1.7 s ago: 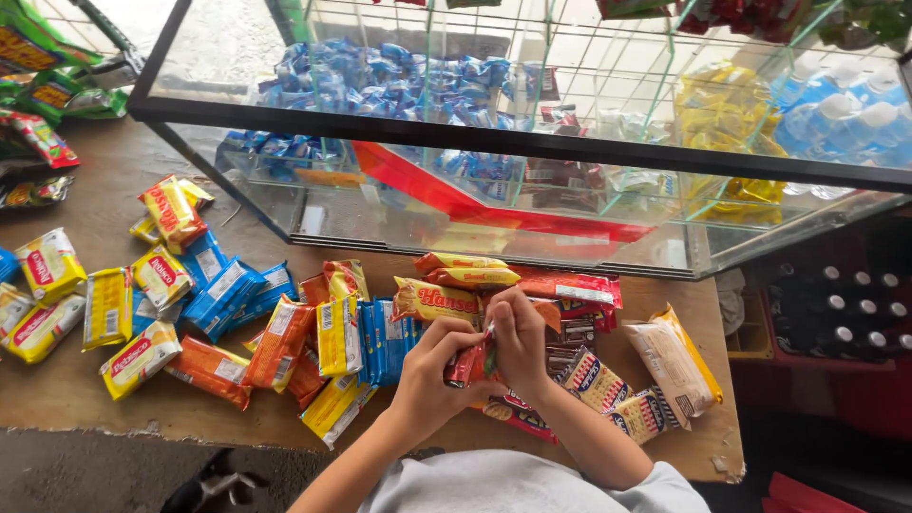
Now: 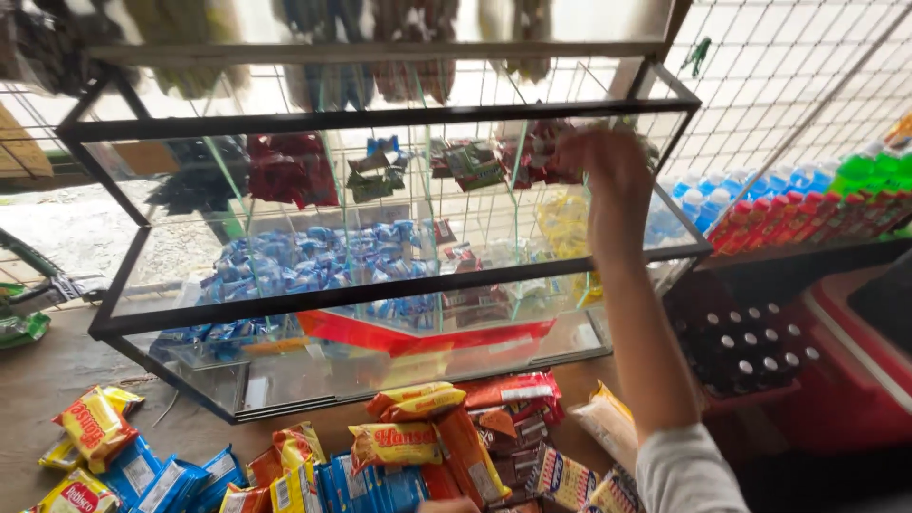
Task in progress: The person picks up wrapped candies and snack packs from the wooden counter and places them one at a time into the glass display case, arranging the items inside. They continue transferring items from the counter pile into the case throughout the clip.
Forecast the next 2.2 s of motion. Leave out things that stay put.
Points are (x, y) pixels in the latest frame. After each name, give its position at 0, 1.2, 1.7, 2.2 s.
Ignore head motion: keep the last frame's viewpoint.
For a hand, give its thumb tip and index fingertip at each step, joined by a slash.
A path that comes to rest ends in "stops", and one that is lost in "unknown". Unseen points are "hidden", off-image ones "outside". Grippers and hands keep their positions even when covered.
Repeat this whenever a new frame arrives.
bunch of small wrapped candies: hidden (392, 394) (404, 381) (372, 352)
small green wrapped candy: hidden (598, 279) (553, 268) (441, 140)
left hand: outside/(459, 509) (390, 393)/(401, 380) (409, 383)/(401, 355) (403, 367)/(378, 342)
right hand: (586, 149)/(583, 141) (598, 302)/(614, 285) (570, 284)/(584, 275) (444, 183)/(444, 162)

